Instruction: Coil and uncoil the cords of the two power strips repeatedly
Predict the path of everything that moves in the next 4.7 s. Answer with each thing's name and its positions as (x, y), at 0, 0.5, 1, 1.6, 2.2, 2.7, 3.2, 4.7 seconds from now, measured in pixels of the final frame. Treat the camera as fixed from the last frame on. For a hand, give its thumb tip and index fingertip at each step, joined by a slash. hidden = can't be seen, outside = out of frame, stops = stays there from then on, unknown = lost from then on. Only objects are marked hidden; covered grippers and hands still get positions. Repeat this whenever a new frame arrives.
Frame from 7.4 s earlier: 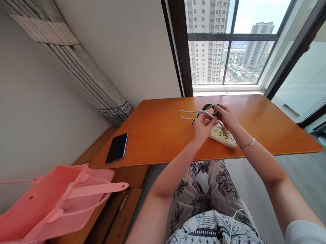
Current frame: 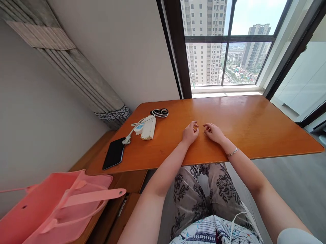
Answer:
white power strip with white cord: (139, 127) (139, 127) (139, 127) (139, 127) (139, 127) (138, 127) (147, 122) (149, 121)
left hand: (197, 129)/(198, 122) (197, 128)/(198, 125) (198, 129)/(199, 127) (198, 130)/(200, 129) (198, 129)/(199, 127) (161, 118)/(153, 111) (156, 125)/(141, 122) (155, 125)/(145, 122)

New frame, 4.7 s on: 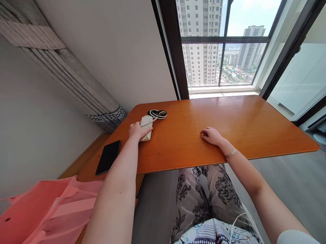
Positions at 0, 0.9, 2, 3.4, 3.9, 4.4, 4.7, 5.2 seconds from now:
cream power strip with black cord: (146, 131) (186, 133) (181, 132) (184, 127) stops
white power strip with white cord: (146, 123) (189, 125) (183, 128) (190, 129) (190, 129) (189, 131) (189, 132) (187, 134)
left hand: (152, 127)/(141, 124) (189, 133)/(188, 124) (202, 130)/(205, 124) (202, 129)/(201, 128) (201, 128)/(202, 126) (202, 128)/(203, 128) stops
right hand: (202, 136)/(200, 134) (214, 116)/(208, 119) (206, 123)/(209, 118) (205, 126)/(210, 114) unknown

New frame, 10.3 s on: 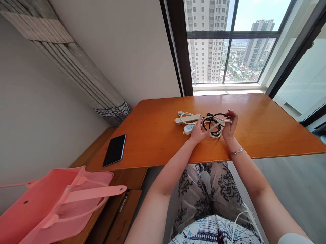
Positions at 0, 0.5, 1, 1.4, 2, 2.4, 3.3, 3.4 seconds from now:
cream power strip with black cord: (188, 119) (185, 119) (187, 118) (189, 118) (189, 118) (190, 118) (195, 113) (200, 110)
white power strip with white cord: (189, 129) (188, 128) (192, 128) (194, 126) (193, 127) (194, 127) (196, 124) (197, 124)
left hand: (213, 130)/(206, 117) (201, 118)/(195, 121) (207, 129)/(207, 121) (201, 129)/(206, 125) (201, 126)/(201, 117) (200, 124)/(202, 121) (199, 125)/(200, 125) (198, 124)/(198, 125)
right hand: (227, 118)/(228, 111) (208, 130)/(208, 119) (219, 127)/(214, 124) (235, 120)/(228, 122) (230, 117)/(227, 115) (220, 114)/(218, 110) (221, 93)/(220, 96) (225, 88)/(223, 91)

